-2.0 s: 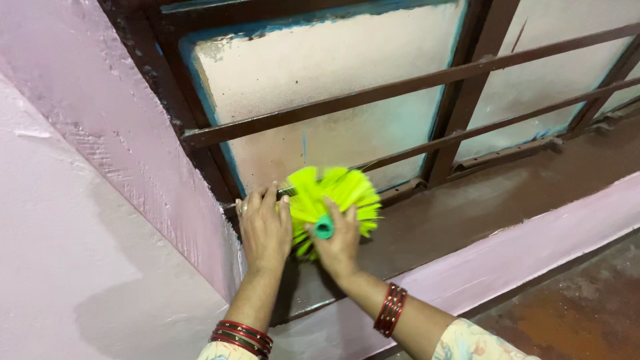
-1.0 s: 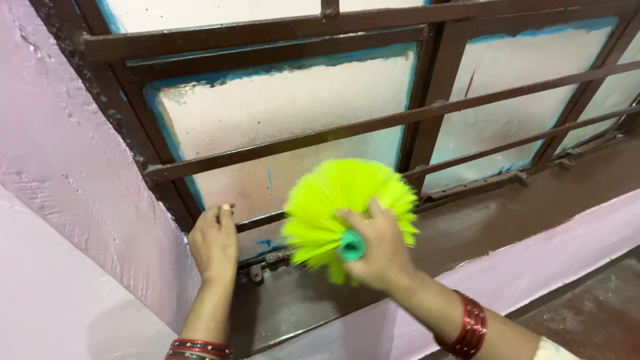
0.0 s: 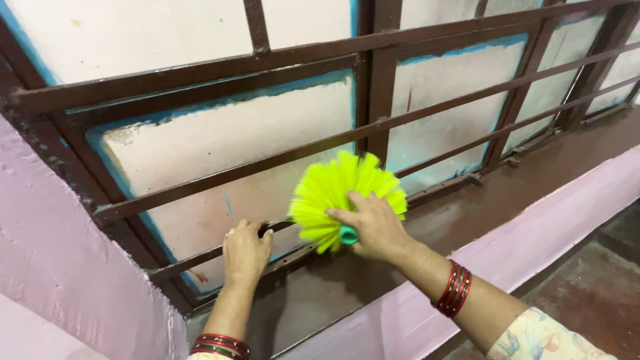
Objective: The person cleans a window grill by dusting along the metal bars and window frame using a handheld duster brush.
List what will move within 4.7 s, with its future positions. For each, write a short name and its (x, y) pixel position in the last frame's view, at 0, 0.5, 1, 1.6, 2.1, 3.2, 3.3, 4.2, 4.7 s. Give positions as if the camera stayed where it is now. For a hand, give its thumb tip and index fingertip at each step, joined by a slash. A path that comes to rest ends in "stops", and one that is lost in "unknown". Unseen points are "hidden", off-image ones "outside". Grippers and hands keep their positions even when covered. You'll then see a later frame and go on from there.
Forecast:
neon yellow round duster brush with green socket: (347, 203) (398, 83) (364, 36) outside (345, 88) (150, 165) (178, 159) (222, 150) (335, 127)
left hand: (270, 231)/(264, 224) (263, 154)/(258, 124) (250, 113)/(237, 65) (238, 73)/(226, 61) (215, 92)/(217, 56) (58, 169)/(41, 143) (94, 169)/(88, 156) (142, 185)/(135, 188) (196, 166)/(189, 168)
right hand: (352, 237)/(330, 213) (374, 132)/(385, 92) (343, 96)/(339, 46) (318, 23)/outside (333, 127)/(315, 104) (152, 231)/(135, 224) (177, 216)/(159, 213) (226, 207)/(201, 197) (330, 173)/(307, 166)

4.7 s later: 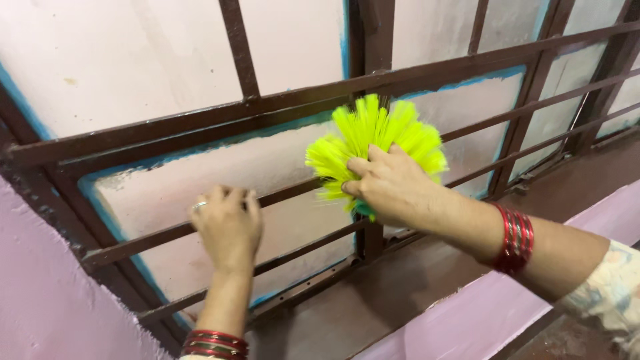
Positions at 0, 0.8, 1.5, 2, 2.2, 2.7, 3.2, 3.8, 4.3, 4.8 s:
neon yellow round duster brush with green socket: (376, 157) (430, 144) (455, 131) (410, 156) (437, 147) (156, 130) (137, 116) (167, 93) (360, 68) (343, 62)
left hand: (250, 193)/(244, 195) (271, 193)/(264, 196) (328, 184)/(326, 174) (327, 186)/(327, 174) (313, 191)/(312, 178) (58, 183)/(47, 157) (57, 189)/outside (149, 134)/(139, 123) (143, 115)/(132, 118) (251, 108)/(238, 101)
right hand: (373, 198)/(350, 191) (430, 178)/(402, 167) (454, 167)/(426, 148) (402, 188)/(380, 174) (429, 185)/(403, 163) (178, 180)/(129, 184) (135, 191)/(123, 187) (186, 166)/(178, 159) (341, 127)/(323, 110) (341, 122)/(312, 106)

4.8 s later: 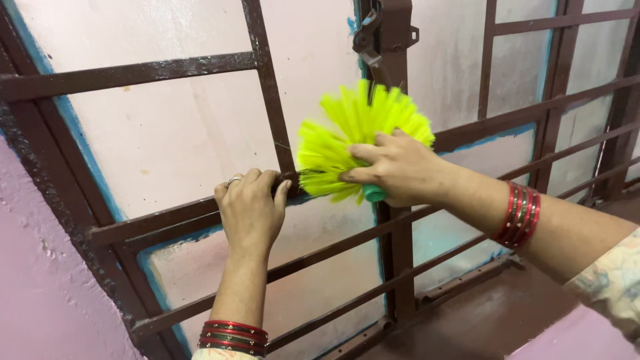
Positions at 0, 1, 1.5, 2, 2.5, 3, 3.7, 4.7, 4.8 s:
neon yellow round duster brush with green socket: (365, 145) (406, 146) (480, 127) (439, 142) (422, 136) (421, 133) (437, 135) (529, 117) (562, 104)
left hand: (288, 187)/(276, 183) (298, 183)/(287, 162) (349, 188)/(338, 178) (350, 184)/(343, 172) (356, 173)/(346, 176) (356, 160)/(351, 168) (362, 166)/(348, 169) (400, 171)/(394, 166) (402, 168)/(395, 166)
right hand: (368, 194)/(341, 182) (404, 200)/(371, 183) (466, 168)/(441, 148) (440, 180)/(415, 167) (419, 174)/(394, 161) (424, 177)/(402, 159) (430, 171)/(412, 154) (508, 151)/(528, 109) (535, 129)/(571, 99)

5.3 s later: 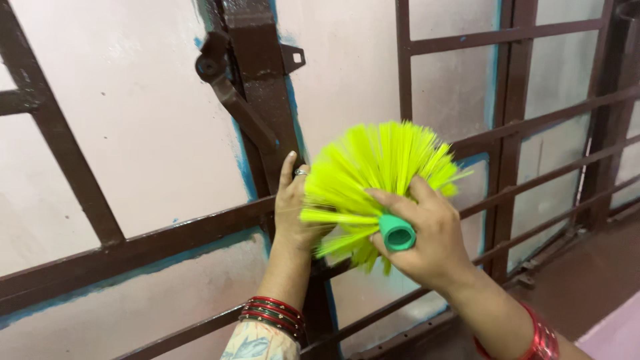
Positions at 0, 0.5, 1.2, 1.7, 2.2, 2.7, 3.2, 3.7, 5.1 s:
neon yellow round duster brush with green socket: (382, 197) (513, 154) (451, 157) (428, 168) (442, 153) (433, 149) (409, 159) (498, 134) (521, 128)
left hand: (353, 196)/(339, 180) (334, 186)/(323, 186) (336, 189)/(325, 185) (348, 194)/(361, 185) (344, 190)/(366, 172) (341, 176)/(347, 146) (314, 182)/(328, 158) (343, 176)/(337, 189) (400, 165)/(372, 172)
right hand: (377, 234)/(378, 186) (483, 159)/(511, 134) (431, 179)/(439, 144) (414, 203)/(420, 160) (434, 187)/(441, 144) (423, 188)/(422, 148) (403, 204)/(379, 179) (474, 176)/(465, 141) (508, 167)/(487, 135)

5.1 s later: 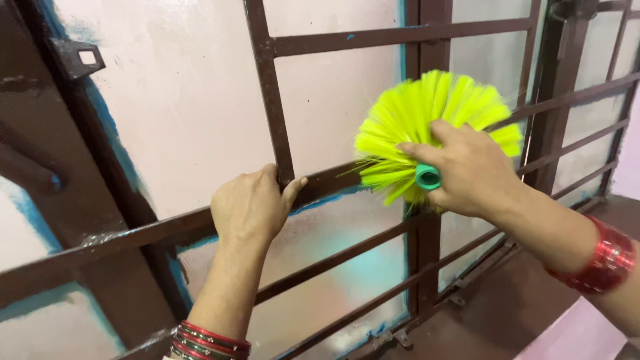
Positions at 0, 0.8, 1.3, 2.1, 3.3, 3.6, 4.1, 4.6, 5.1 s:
neon yellow round duster brush with green socket: (435, 140) (383, 162) (424, 143) (480, 134) (512, 111) (547, 104) (542, 105) (543, 104) (530, 115)
left hand: (305, 182)/(275, 190) (295, 168)/(271, 173) (309, 161)/(277, 138) (389, 163)/(370, 167) (417, 160)/(402, 151) (419, 155)/(401, 148) (421, 153)/(407, 131) (442, 148)/(448, 128) (447, 140)/(449, 125)
right hand: (424, 184)/(399, 147) (384, 215)/(358, 197) (419, 201)/(402, 184) (488, 171)/(462, 165) (506, 147)/(485, 131) (532, 154)/(517, 128) (535, 133)/(506, 115) (529, 131)/(506, 113) (519, 147)/(501, 124)

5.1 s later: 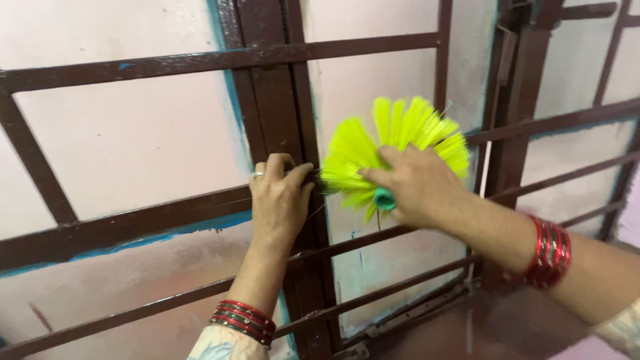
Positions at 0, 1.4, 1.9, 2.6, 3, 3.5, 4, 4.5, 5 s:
neon yellow round duster brush with green socket: (394, 160) (418, 145) (530, 108) (570, 105) (487, 131) (511, 134) (527, 127) (466, 155) (466, 163)
left hand: (309, 182)/(307, 165) (332, 168)/(334, 155) (362, 174)/(350, 165) (367, 166)/(355, 159) (356, 159)/(354, 162) (365, 152)/(356, 159) (367, 153)/(360, 158) (364, 159)/(359, 164) (247, 188)/(234, 179)
right hand: (383, 199)/(359, 169) (411, 196)/(385, 157) (503, 157)/(483, 123) (525, 127)/(562, 95) (446, 149)/(469, 116) (475, 145)/(509, 116) (489, 156)/(523, 127) (446, 167)/(470, 135) (436, 172)/(471, 146)

